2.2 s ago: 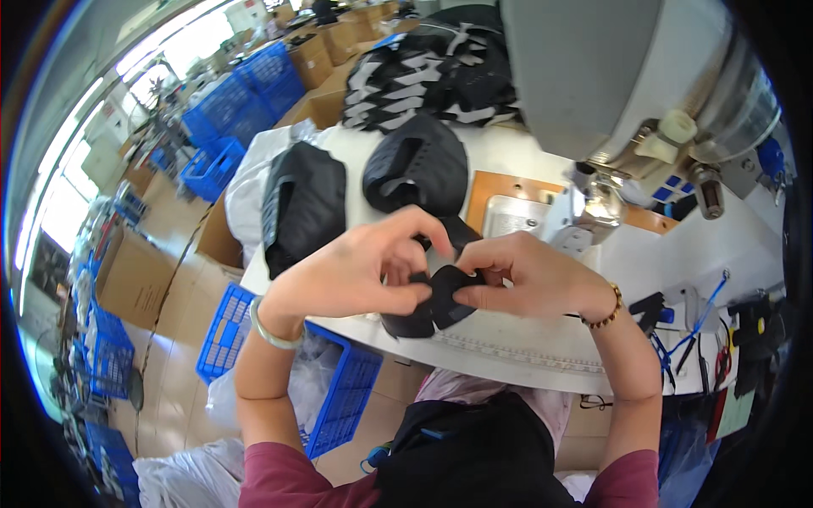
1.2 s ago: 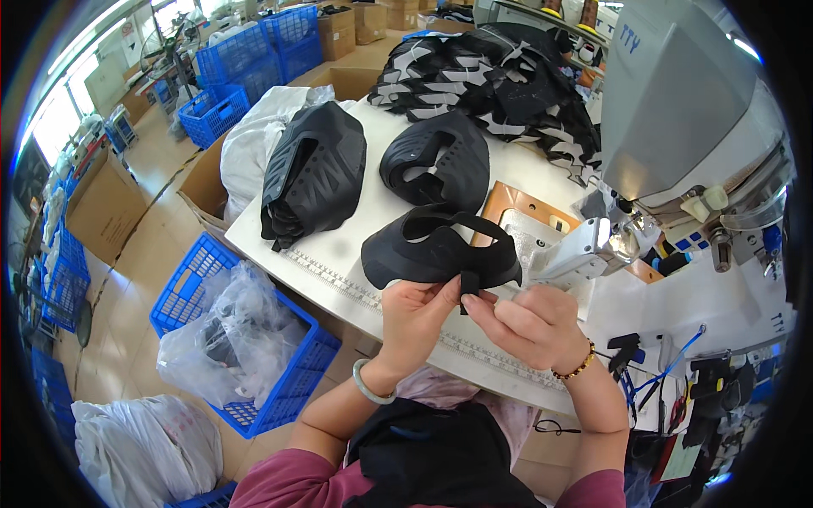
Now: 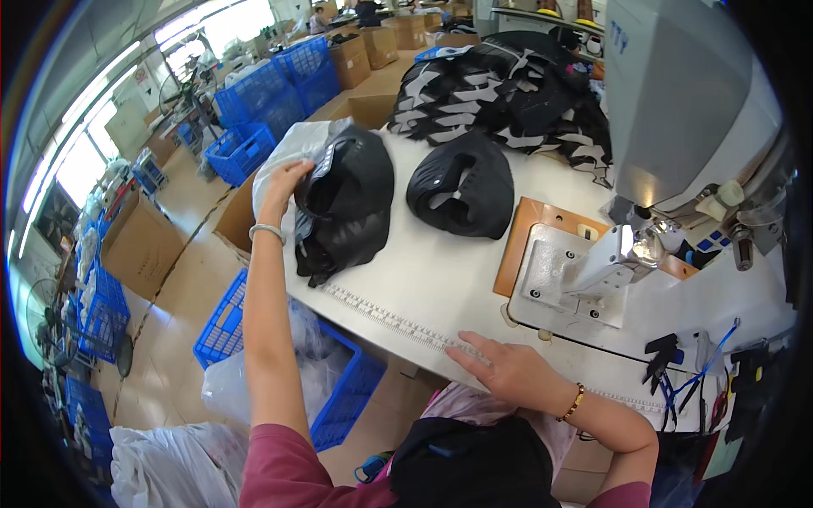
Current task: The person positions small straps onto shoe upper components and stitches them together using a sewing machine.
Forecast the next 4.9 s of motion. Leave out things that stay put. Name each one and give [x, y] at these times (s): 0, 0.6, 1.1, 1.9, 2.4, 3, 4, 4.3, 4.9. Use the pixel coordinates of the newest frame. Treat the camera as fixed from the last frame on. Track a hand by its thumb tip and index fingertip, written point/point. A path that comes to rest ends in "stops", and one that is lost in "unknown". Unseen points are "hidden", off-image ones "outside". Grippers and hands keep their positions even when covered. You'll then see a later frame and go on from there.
black shoe upper: [461, 184] [472, 183] [477, 184] [558, 261] [593, 263] [587, 272] [573, 268] stops
left hand: [310, 166]/[305, 162] [476, 189]/[454, 193] [487, 198]/[471, 185] [571, 264]/[550, 282] [596, 220]/[590, 230] [576, 282]/[574, 264] [631, 317]/[612, 311] [624, 320]/[611, 315] [612, 320]/[606, 323]
right hand: [480, 374]/[454, 351] [516, 346]/[508, 328] [516, 342]/[511, 329] [573, 324]/[559, 322] [629, 277]/[609, 279] [646, 362]/[658, 355] [618, 342]/[629, 326] [615, 355]/[633, 327] [650, 333]/[655, 319]

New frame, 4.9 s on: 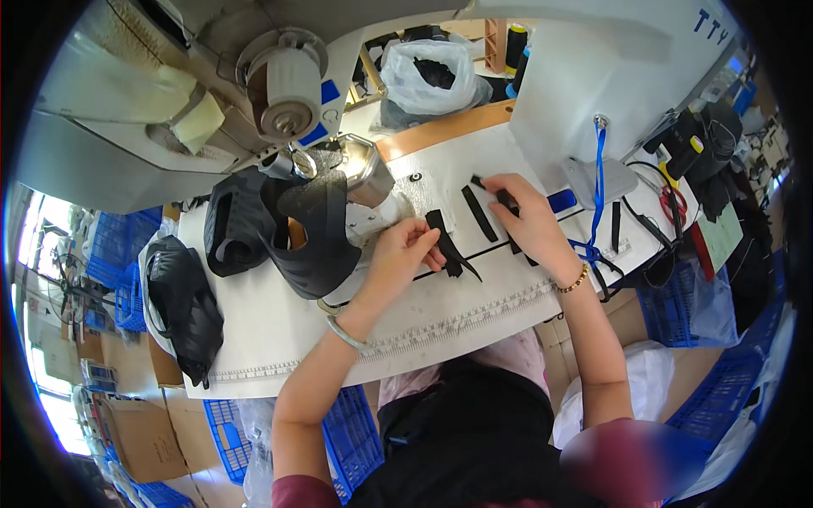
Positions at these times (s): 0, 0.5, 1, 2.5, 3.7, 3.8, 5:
small black strap: [441, 237] [444, 236] hidden [433, 288] [407, 294] [406, 294] [260, 213]
small black strap: [457, 258] [455, 261] [453, 229] stops
left hand: [437, 230]/[437, 236] [441, 234]/[441, 238] [447, 248]/[438, 234] [424, 285]/[416, 269] [379, 302]/[386, 291] [378, 302]/[386, 292] [239, 229]/[250, 223]
right hand: [496, 208]/[490, 189] [472, 267]/[477, 257] [494, 239]/[488, 236] [437, 282]/[438, 265] [415, 315]/[398, 282] [416, 311]/[397, 282] [337, 239]/[327, 205]

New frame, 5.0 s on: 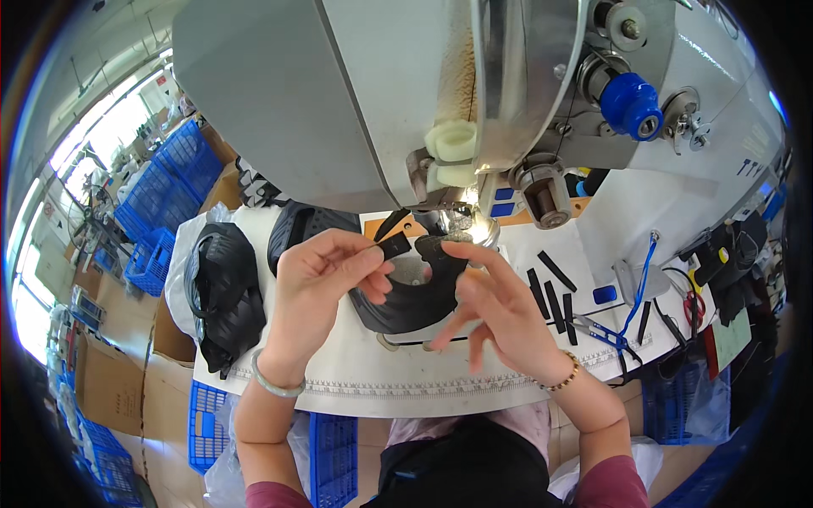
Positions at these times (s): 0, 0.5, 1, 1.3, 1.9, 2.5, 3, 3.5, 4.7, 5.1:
black shoe upper: [409, 287] [409, 306] [413, 303] [410, 301] [407, 300] [408, 299] [408, 298] [406, 295] [403, 304] [323, 337]
small black strap: [393, 246] [426, 235] [430, 234] [428, 233] [430, 232] [431, 235] [421, 230] hidden [429, 237] [376, 277]
left hand: [371, 254]/[377, 251] [430, 254]/[426, 259] [439, 246]/[428, 258] [432, 248]/[416, 261] [438, 245]/[435, 251] [432, 246]/[428, 252] [429, 237]/[427, 246] [425, 232]/[428, 241] [413, 236]/[408, 250] [319, 358]/[323, 329]
right hand: [459, 289]/[447, 257] [457, 288]/[456, 277] [454, 298]/[457, 258] [459, 291]/[458, 254] [457, 291]/[460, 250] [456, 295]/[458, 256] [450, 291]/[456, 250] [463, 281]/[475, 255] [458, 293]/[470, 283] [353, 349]/[347, 327]

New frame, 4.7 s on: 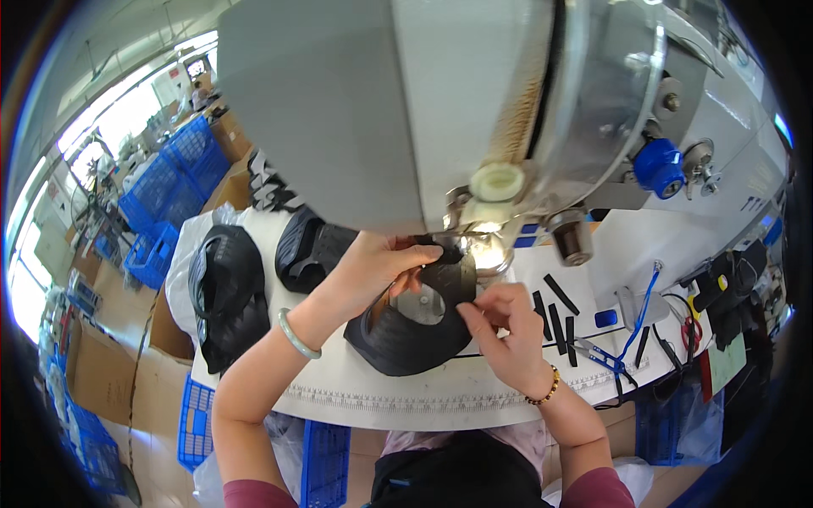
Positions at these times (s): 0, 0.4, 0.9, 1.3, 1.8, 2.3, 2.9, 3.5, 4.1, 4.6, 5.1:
black shoe upper: [412, 317] [335, 343] [326, 338] [337, 325] [340, 343] [233, 258] [226, 267] stops
black shoe upper: [311, 251] [311, 251] [311, 251] [311, 251] [311, 251] [311, 251] [317, 243] [316, 238] [391, 310] [445, 292] [433, 299]
small black strap: [445, 255] [392, 292] [321, 338] [350, 362] [372, 370] hidden hidden hidden hidden hidden hidden
left hand: [429, 253]/[423, 267] [330, 369]/[335, 340] [329, 364]/[342, 352] [341, 356]/[351, 344] [354, 380]/[368, 370] [185, 284]/[183, 263] [345, 248]/[319, 245] [323, 237]/[311, 238] [311, 302]/[356, 283] [437, 235]/[439, 248] [413, 258]/[408, 261]
right hand: [469, 311]/[483, 302] [364, 361]/[359, 339] [335, 354]/[328, 334] [378, 379]/[347, 392] [363, 378]/[367, 354] [367, 419]/[329, 401] [413, 381]/[392, 368] [416, 368]/[399, 357] [412, 375]/[398, 369] [472, 292]/[460, 289] [521, 292]/[518, 285]

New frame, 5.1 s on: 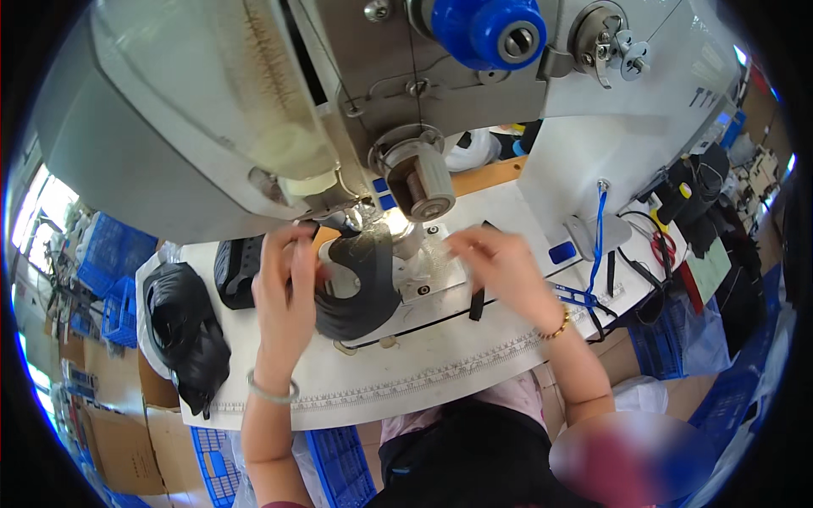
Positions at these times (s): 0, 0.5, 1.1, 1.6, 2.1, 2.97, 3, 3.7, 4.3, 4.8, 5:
small black strap: [507, 238] [507, 235] [480, 302] [458, 307] [449, 313] [445, 324] [444, 323] [428, 332] [436, 328] [416, 320] [402, 303]
left hand: [321, 249]/[319, 253] [403, 364]/[414, 356] [453, 307]/[472, 289] [448, 317]/[451, 291] [440, 315]/[439, 299] [422, 332]/[427, 328] [421, 332]/[426, 329] [422, 336]/[425, 331] [421, 336]/[425, 333] [404, 330]/[407, 324] [353, 308]/[357, 305]
right hand: [456, 251]/[453, 244] [518, 241]/[521, 238] [489, 315]/[487, 309] [467, 309]/[467, 300] [454, 314]/[457, 299] [461, 335]/[447, 312] [460, 335]/[447, 312] [451, 340]/[452, 308] [452, 343]/[440, 315] [442, 324]/[447, 288] [436, 312]/[420, 267]

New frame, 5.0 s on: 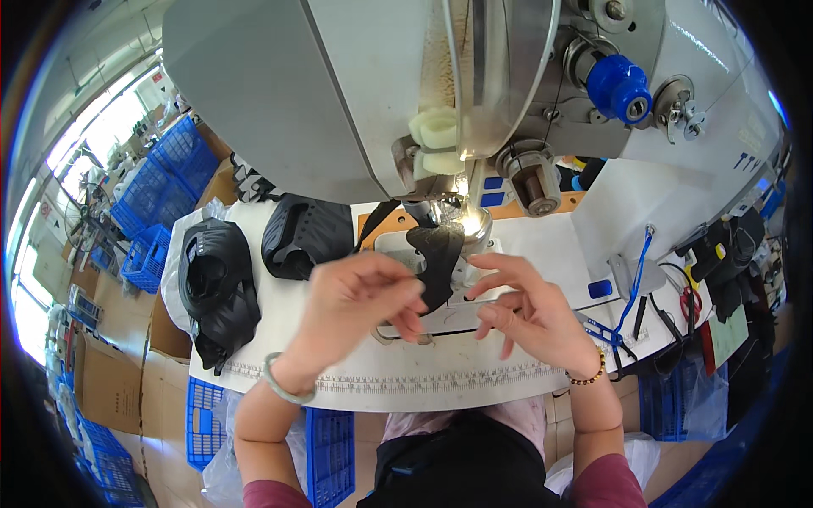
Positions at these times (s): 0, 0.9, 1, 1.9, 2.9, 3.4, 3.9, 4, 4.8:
black shoe upper: [413, 267] [402, 300] [400, 299] [396, 296] [394, 291] [399, 286] [401, 285] [401, 285] [376, 304]
small black strap: [457, 296] [416, 221] [417, 221] [417, 222] [423, 225] [422, 224] [422, 222] [422, 222] [396, 236]
left hand: [414, 290]/[416, 289] [418, 232]/[414, 244] [417, 233]/[414, 243] [426, 232]/[424, 236] [420, 227]/[420, 241] [416, 224]/[416, 238] [415, 224]/[409, 243] [418, 227]/[409, 246] [385, 263]/[388, 261]
right hand: [486, 310]/[479, 267] [451, 281]/[454, 253] [448, 285]/[452, 245] [450, 284]/[453, 239] [444, 282]/[452, 236] [452, 279]/[465, 247] [453, 278]/[475, 269] [454, 279]/[476, 271] [438, 304]/[446, 289]

